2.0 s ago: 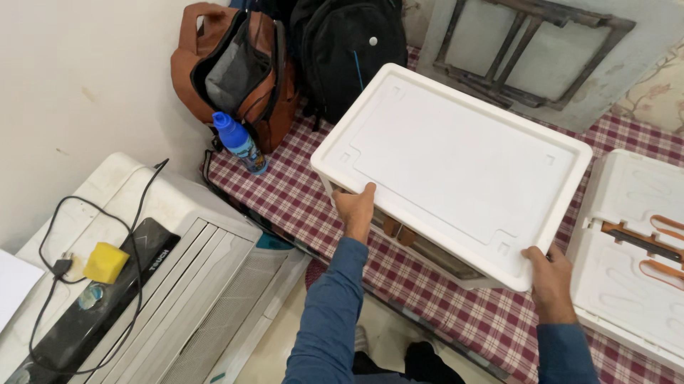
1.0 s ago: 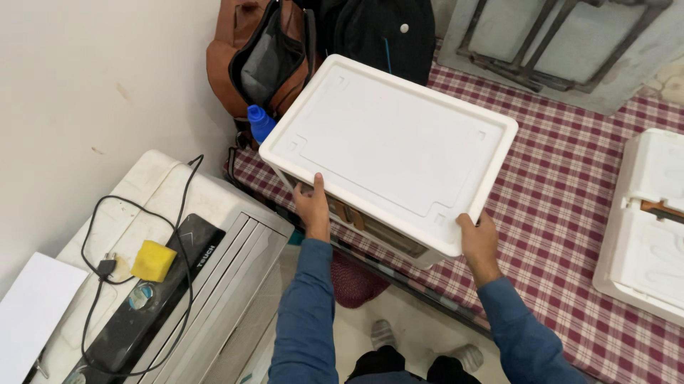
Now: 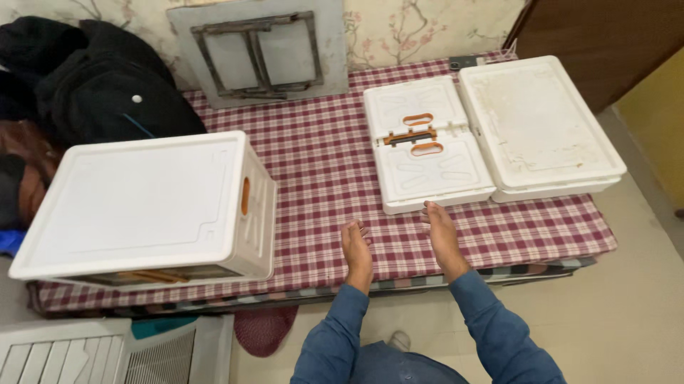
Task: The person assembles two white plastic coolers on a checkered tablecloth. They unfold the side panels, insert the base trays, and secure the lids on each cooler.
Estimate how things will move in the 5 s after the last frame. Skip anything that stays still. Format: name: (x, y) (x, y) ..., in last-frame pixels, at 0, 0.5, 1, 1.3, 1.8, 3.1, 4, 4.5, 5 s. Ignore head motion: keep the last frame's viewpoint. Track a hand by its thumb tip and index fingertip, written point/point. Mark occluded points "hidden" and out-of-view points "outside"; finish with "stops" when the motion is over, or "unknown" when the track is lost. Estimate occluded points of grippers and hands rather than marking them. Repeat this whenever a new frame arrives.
white folding box with orange handles: (425, 142) (425, 142) (425, 142) (423, 165) (415, 175) (354, 197) (396, 210) (393, 201) (407, 194)
left hand: (351, 223)/(359, 219) (387, 198)/(390, 198) (393, 176)/(394, 174) (398, 172)/(396, 168) (399, 155)/(391, 147) (329, 201)/(322, 202) (397, 223)/(406, 228) (435, 213)/(437, 219) (492, 195)/(483, 192)
right hand: (432, 205)/(425, 203) (446, 191)/(444, 194) (425, 171)/(436, 165) (420, 165)/(431, 152) (416, 149)/(424, 140) (350, 163)/(348, 147) (398, 212)/(400, 200) (435, 190)/(439, 165) (527, 166)/(527, 149)

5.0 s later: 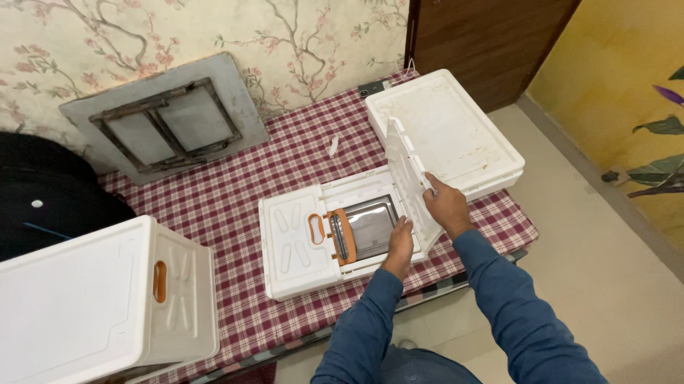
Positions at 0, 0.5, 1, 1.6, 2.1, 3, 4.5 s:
white folding box with orange handles: (351, 226) (351, 229) (363, 232) (350, 228) (333, 241) (341, 224) (329, 226)
left hand: (410, 222)/(406, 217) (346, 234)/(343, 227) (279, 287)/(279, 279) (278, 272)/(277, 265) (234, 281)/(231, 269) (315, 237)/(306, 223) (325, 247)/(316, 224)
right hand: (428, 191)/(426, 174) (387, 201)/(389, 181) (327, 270)/(340, 261) (304, 242)/(304, 246) (226, 268)/(237, 259) (328, 226)/(334, 216) (326, 228)/(338, 216)

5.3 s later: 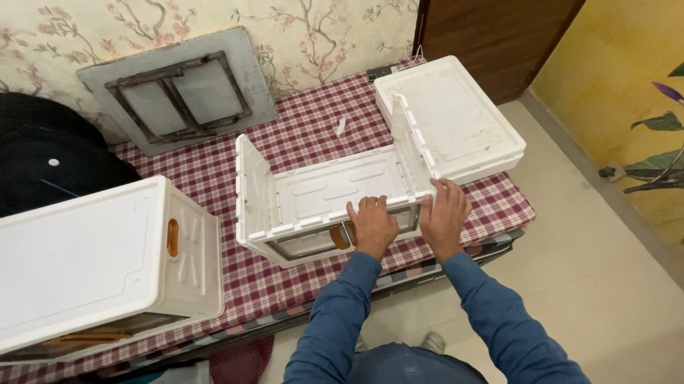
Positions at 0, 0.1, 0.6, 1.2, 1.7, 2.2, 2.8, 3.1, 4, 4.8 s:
white folding box with orange handles: (337, 194) (338, 194) (345, 192) (344, 192) (336, 193) (341, 182) (353, 193) (354, 197) (349, 182) (346, 170)
left hand: (389, 217)/(382, 197) (395, 217)/(389, 197) (405, 216)/(400, 195) (276, 231)/(239, 237) (278, 236)/(241, 237) (306, 206)/(286, 189) (298, 172)/(286, 172) (293, 170)/(283, 172) (281, 154)/(260, 152) (247, 162)/(238, 148)
right hand: (427, 197)/(434, 181) (440, 189)/(443, 174) (444, 189)/(439, 178) (314, 234)/(312, 221) (299, 230)/(303, 228) (317, 214)/(320, 211) (349, 233)/(341, 219) (350, 225)/(335, 216) (326, 154)/(312, 150) (280, 134)/(287, 132)

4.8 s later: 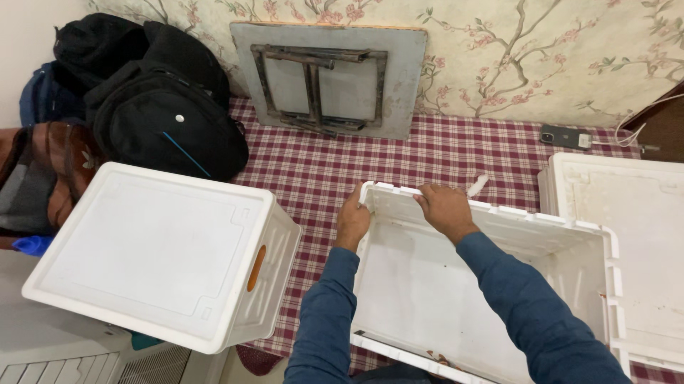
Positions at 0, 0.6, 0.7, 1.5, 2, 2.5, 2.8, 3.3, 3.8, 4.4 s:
white folding box with orange handles: (476, 283) (471, 283) (458, 279) (456, 267) (453, 266) (453, 277) (458, 290) (479, 312) (471, 311) (475, 330)
left hand: (363, 207)/(360, 184) (386, 205)/(376, 175) (410, 204)/(405, 173) (491, 223)/(518, 193) (448, 270)/(442, 250) (488, 310)/(477, 308) (538, 358)/(528, 353) outside outside (443, 361)/(441, 349)
right hand: (415, 197)/(424, 196) (418, 196)/(430, 172) (442, 190)/(456, 169) (572, 235)/(600, 215) (560, 231)/(591, 206) (580, 267)/(603, 247) (620, 340)/(615, 326) outside/(619, 369) outside/(607, 361) outside/(467, 364)

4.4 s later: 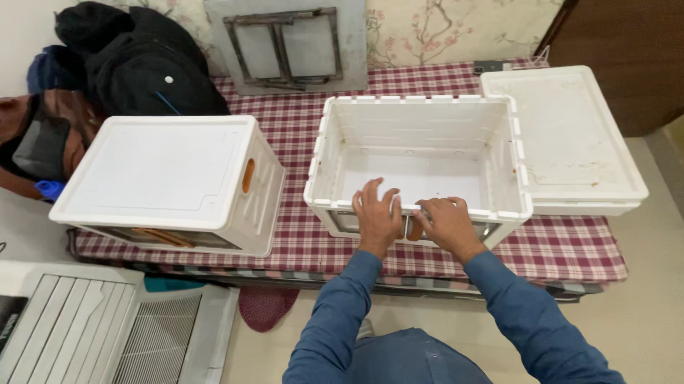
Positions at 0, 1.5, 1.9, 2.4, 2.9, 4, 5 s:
white folding box with orange handles: (417, 169) (404, 160) (365, 154) (362, 151) (368, 163) stops
stained white lid: (564, 133) (564, 133) (564, 133) (564, 133) (564, 133) (563, 129) (560, 97)
left hand: (398, 201)/(395, 192) (321, 192)/(296, 183) (290, 187)/(264, 186) (282, 189)/(256, 195) (441, 234)/(435, 215) (521, 188)/(507, 197) (540, 149)/(520, 149)
right hand: (416, 213)/(418, 204) (492, 197)/(504, 196) (448, 177)/(461, 174) (450, 174)/(459, 174) (525, 185)/(527, 194) (560, 186)/(553, 202) (581, 155)/(571, 153)

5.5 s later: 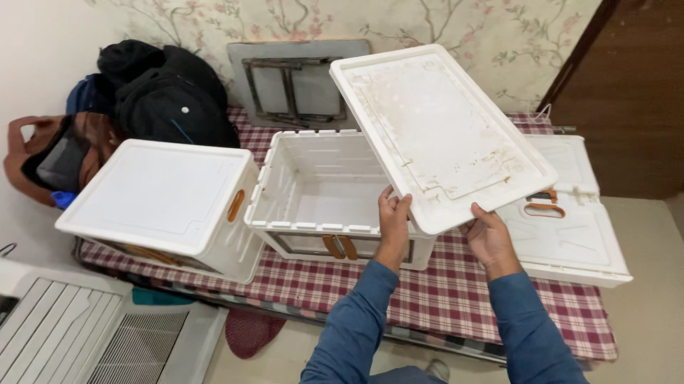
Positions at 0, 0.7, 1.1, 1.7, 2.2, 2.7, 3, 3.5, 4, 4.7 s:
stained white lid: (440, 134) (353, 156) (350, 169) (352, 178) (360, 176) (358, 176) (353, 176) (351, 176) (348, 177) (342, 178)
left hand: (408, 197)/(395, 185) (330, 206)/(320, 200) (342, 220)/(329, 219) (348, 225)/(343, 229) (312, 220)/(299, 225) (264, 209)/(241, 207) (261, 211)/(244, 208) (261, 212)/(247, 212) (256, 214)/(244, 210) (328, 217)/(313, 197)
right hand: (475, 204)/(470, 193) (411, 189)/(404, 181) (414, 187)/(408, 182) (429, 186)/(422, 182) (438, 180)/(438, 180) (434, 180)/(436, 174) (431, 180)/(432, 174) (425, 177)/(429, 169) (427, 190)/(436, 199) (428, 192)/(437, 197)

